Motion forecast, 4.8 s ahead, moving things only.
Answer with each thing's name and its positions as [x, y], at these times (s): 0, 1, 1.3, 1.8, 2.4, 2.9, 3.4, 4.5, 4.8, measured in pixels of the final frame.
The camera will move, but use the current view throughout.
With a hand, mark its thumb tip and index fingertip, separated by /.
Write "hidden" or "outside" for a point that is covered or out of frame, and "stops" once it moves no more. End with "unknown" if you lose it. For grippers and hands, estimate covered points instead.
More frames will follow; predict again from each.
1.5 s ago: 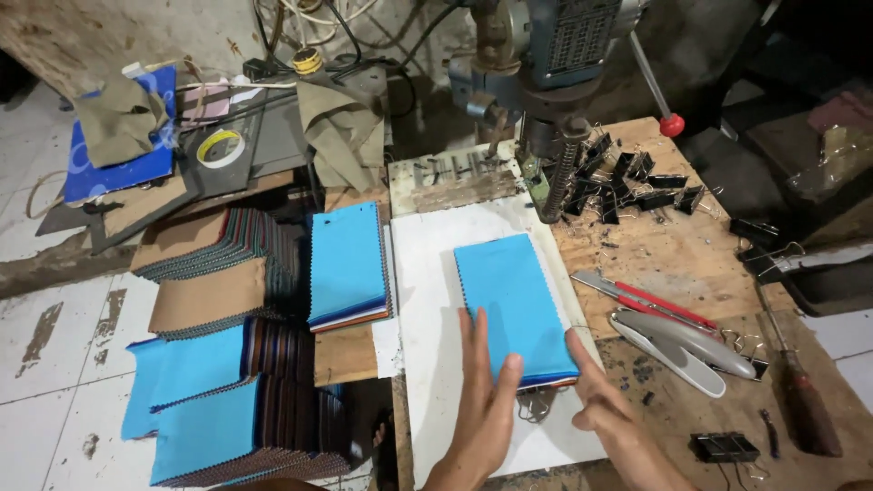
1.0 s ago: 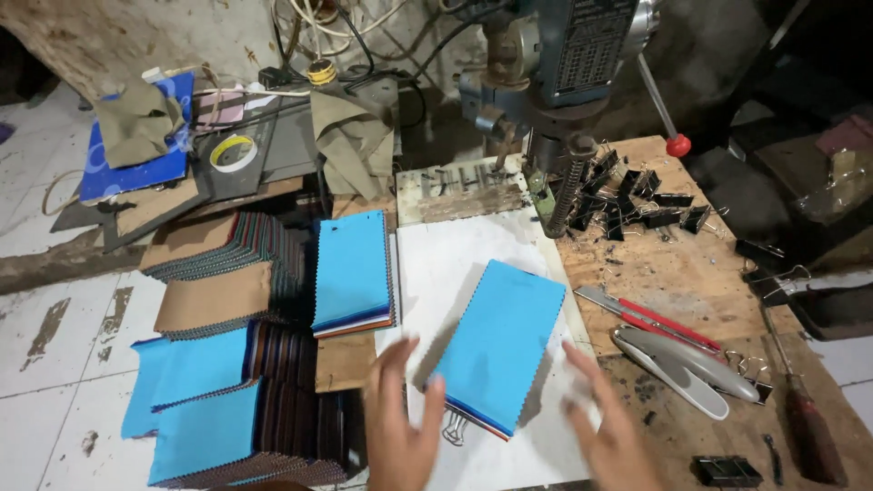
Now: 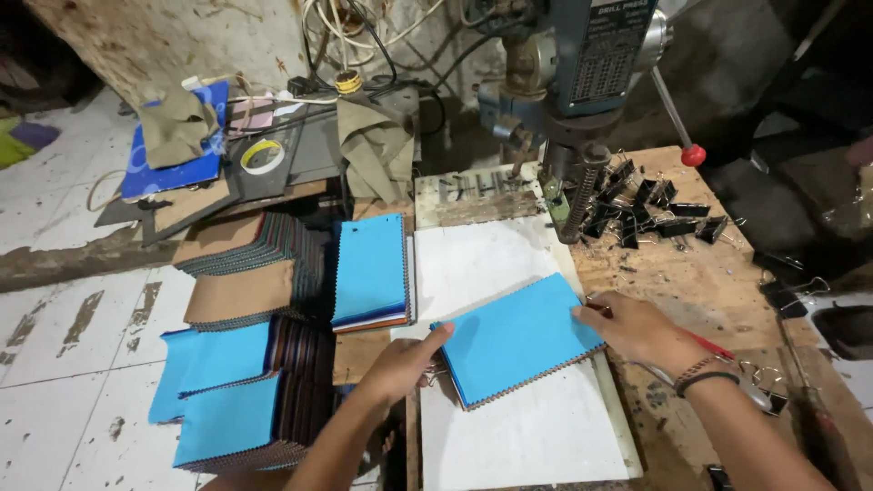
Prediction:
clipped stack of blue-topped fabric swatches: [518, 340] [527, 319] [546, 299] [512, 244] [511, 236] stops
left hand: [452, 323]/[413, 366] [488, 307]/[462, 301] [488, 280]/[466, 275] [459, 235]/[439, 238] [459, 227]/[438, 231] [459, 215]/[428, 205] [461, 283]/[466, 251] [460, 276]/[463, 248] [468, 281]/[464, 247]
right hand: [574, 307]/[586, 305] [591, 312]/[603, 302] [607, 282]/[620, 277] [575, 231]/[575, 228] [564, 214]/[565, 212] [578, 216]/[569, 209] [578, 267]/[586, 252] [581, 225]/[564, 224] [586, 237]/[581, 227]

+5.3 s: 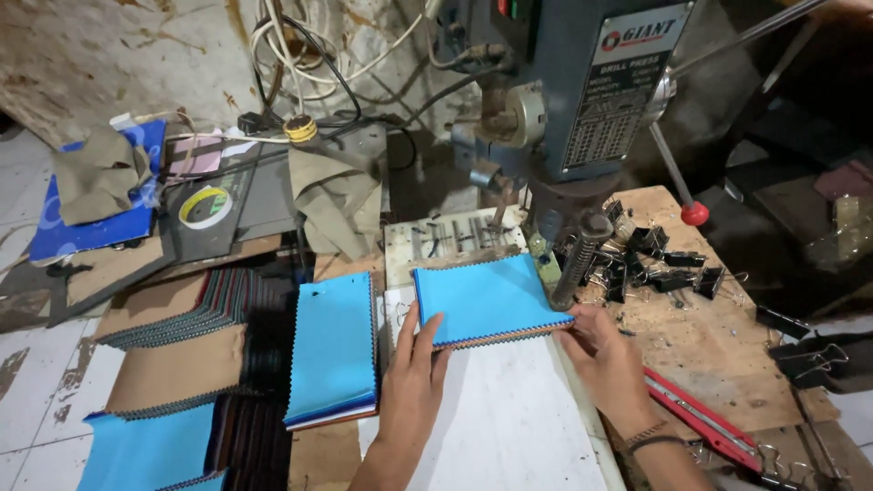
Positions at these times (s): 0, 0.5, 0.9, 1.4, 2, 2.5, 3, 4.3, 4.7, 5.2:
drill press feed lever with red knobs: [667, 160] [667, 160] [667, 160] [708, 146] [749, 133] [685, 161] [666, 164] [662, 159] stops
left hand: [446, 351]/[440, 316] [446, 352]/[441, 315] [528, 342]/[502, 277] [545, 333]/[526, 266] [545, 336]/[528, 271] stops

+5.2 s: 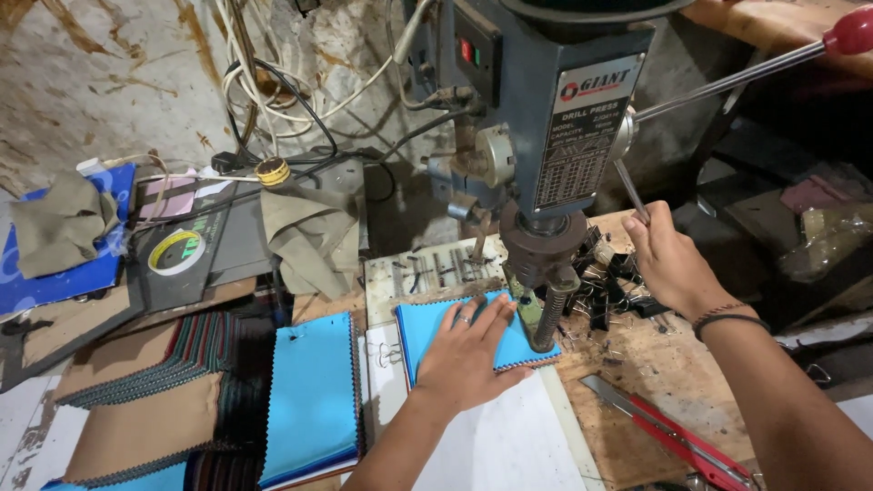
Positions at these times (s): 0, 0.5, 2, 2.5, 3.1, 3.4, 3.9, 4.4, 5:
clipped stack of blue-topped fabric swatches: [475, 338] [476, 338] [476, 336] [477, 337] [477, 337] [477, 338] [479, 338] [478, 336] [458, 330]
drill press feed lever with red knobs: [629, 184] [629, 185] [626, 181] [628, 181] [627, 182] [628, 182] [627, 183] [627, 181] [676, 112]
left hand: [531, 371]/[511, 305] [531, 371]/[511, 305] [530, 370]/[511, 305] [530, 369]/[511, 305] [530, 370]/[512, 305] [530, 370]/[511, 305] [530, 368]/[512, 306] [531, 369]/[513, 306] [735, 200]/[742, 85]
right hand: [629, 219]/[637, 235] [626, 218]/[635, 232] [622, 215]/[634, 228] [621, 214]/[631, 225] [620, 213]/[629, 223] [620, 214]/[628, 222] [619, 212]/[627, 222] [618, 212]/[627, 221] [618, 223]/[620, 227]

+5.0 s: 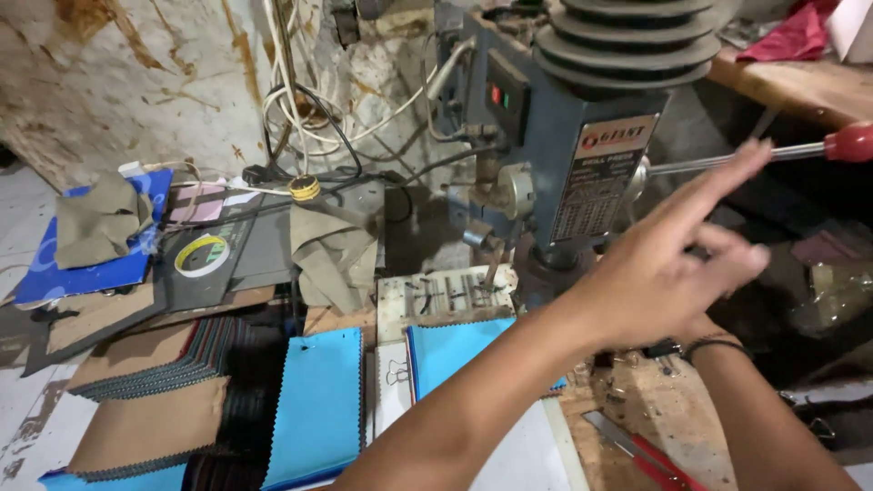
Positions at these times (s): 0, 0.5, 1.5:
clipped stack of blue-topped fabric swatches: [471, 355] [471, 355] [483, 368]
left hand: [743, 256]/[752, 151] [710, 232]/[773, 146] [514, 371]/[515, 346]
right hand: [629, 265]/[631, 269] [711, 247]/[685, 239] [706, 171]/[769, 210]

